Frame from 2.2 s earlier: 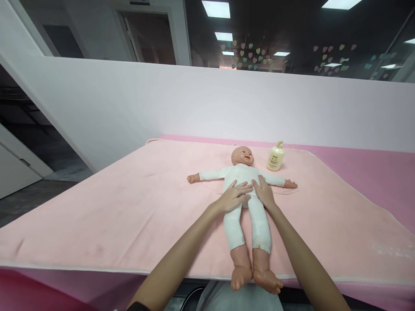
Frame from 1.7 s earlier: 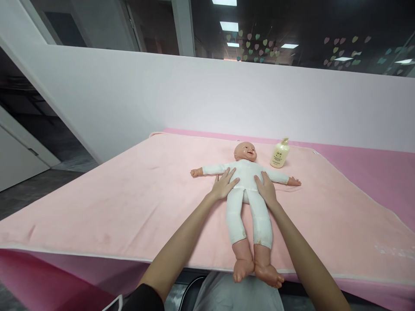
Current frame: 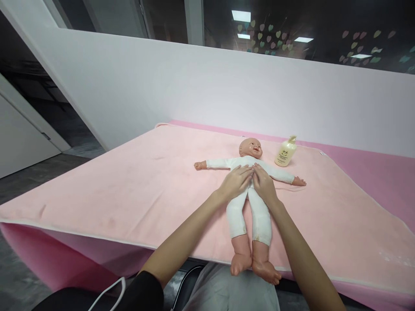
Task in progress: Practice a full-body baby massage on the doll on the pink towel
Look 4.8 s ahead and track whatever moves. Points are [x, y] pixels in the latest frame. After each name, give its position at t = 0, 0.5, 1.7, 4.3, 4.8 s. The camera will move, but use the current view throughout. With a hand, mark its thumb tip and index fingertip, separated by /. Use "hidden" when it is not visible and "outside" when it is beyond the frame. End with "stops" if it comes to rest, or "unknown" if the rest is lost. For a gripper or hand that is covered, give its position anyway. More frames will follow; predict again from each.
left hand: [250, 177]/[253, 171] [254, 167]/[253, 159] [212, 159]/[210, 161] [197, 163]/[198, 159] [229, 169]/[226, 170]
right hand: [256, 174]/[252, 165] [253, 165]/[254, 158] [286, 171]/[287, 174] [297, 169]/[289, 168] unknown

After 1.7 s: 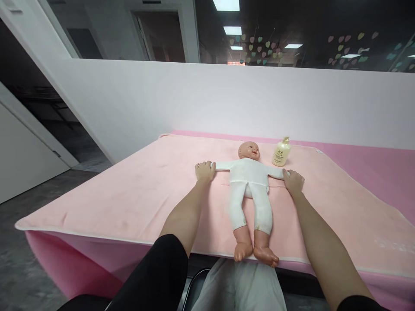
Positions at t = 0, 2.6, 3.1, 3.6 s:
left hand: [213, 163]/[212, 165] [199, 168]/[200, 164] [229, 172]/[226, 173] [225, 164]/[225, 165]
right hand: [284, 171]/[285, 173] [294, 167]/[286, 167] unknown

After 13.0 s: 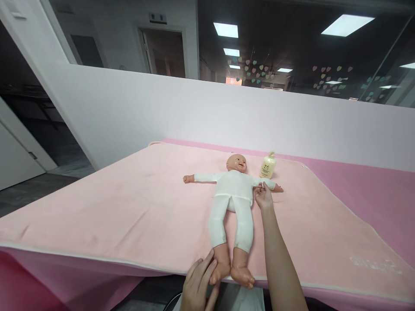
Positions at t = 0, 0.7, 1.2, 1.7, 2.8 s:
baby doll with white body: [233, 193] [234, 194] [234, 194] [232, 201] [234, 202]
left hand: [212, 280]/[217, 262] [216, 183]/[217, 181] [215, 173]/[216, 173] [219, 172]/[219, 175] [219, 177]/[218, 177]
right hand: [263, 182]/[263, 184] [259, 179]/[261, 183] [254, 183]/[256, 180] [250, 181]/[249, 183] unknown

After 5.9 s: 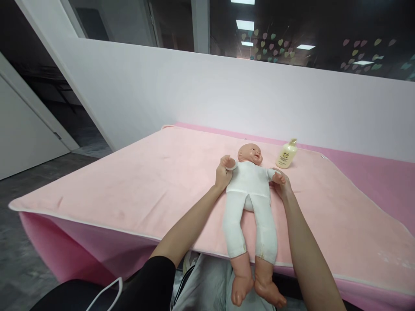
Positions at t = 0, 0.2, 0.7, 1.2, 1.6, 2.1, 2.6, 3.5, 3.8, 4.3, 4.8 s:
left hand: [232, 167]/[230, 157] [229, 163]/[227, 158] [231, 165]/[231, 161] [229, 167]/[232, 162] [230, 165]/[230, 165] [230, 166]/[231, 162] [232, 163]/[231, 169] [232, 163]/[231, 164] [234, 164]/[233, 166] [222, 163]/[218, 159] [197, 158]/[194, 159]
right hand: [272, 174]/[271, 169] [267, 172]/[267, 171] [267, 172]/[269, 173] [268, 173]/[269, 172] [266, 171]/[268, 174] [270, 175]/[269, 171] [266, 171]/[267, 175] [266, 171]/[265, 173] [265, 171]/[266, 175] [280, 168]/[283, 172] unknown

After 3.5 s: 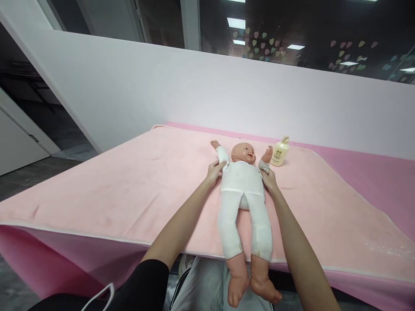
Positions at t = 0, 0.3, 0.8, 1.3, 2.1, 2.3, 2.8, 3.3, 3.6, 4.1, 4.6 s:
left hand: [226, 163]/[225, 163] [228, 164]/[227, 166] [215, 163]/[212, 159] [190, 158]/[186, 159] [204, 149]/[204, 143] [243, 237]/[252, 235] [239, 276]/[239, 267] [216, 270]/[218, 252] [218, 265]/[216, 246] [227, 225]/[228, 208] [221, 245]/[225, 221]
right hand: [259, 170]/[259, 171] [259, 169]/[260, 173] [274, 166]/[276, 170] unknown

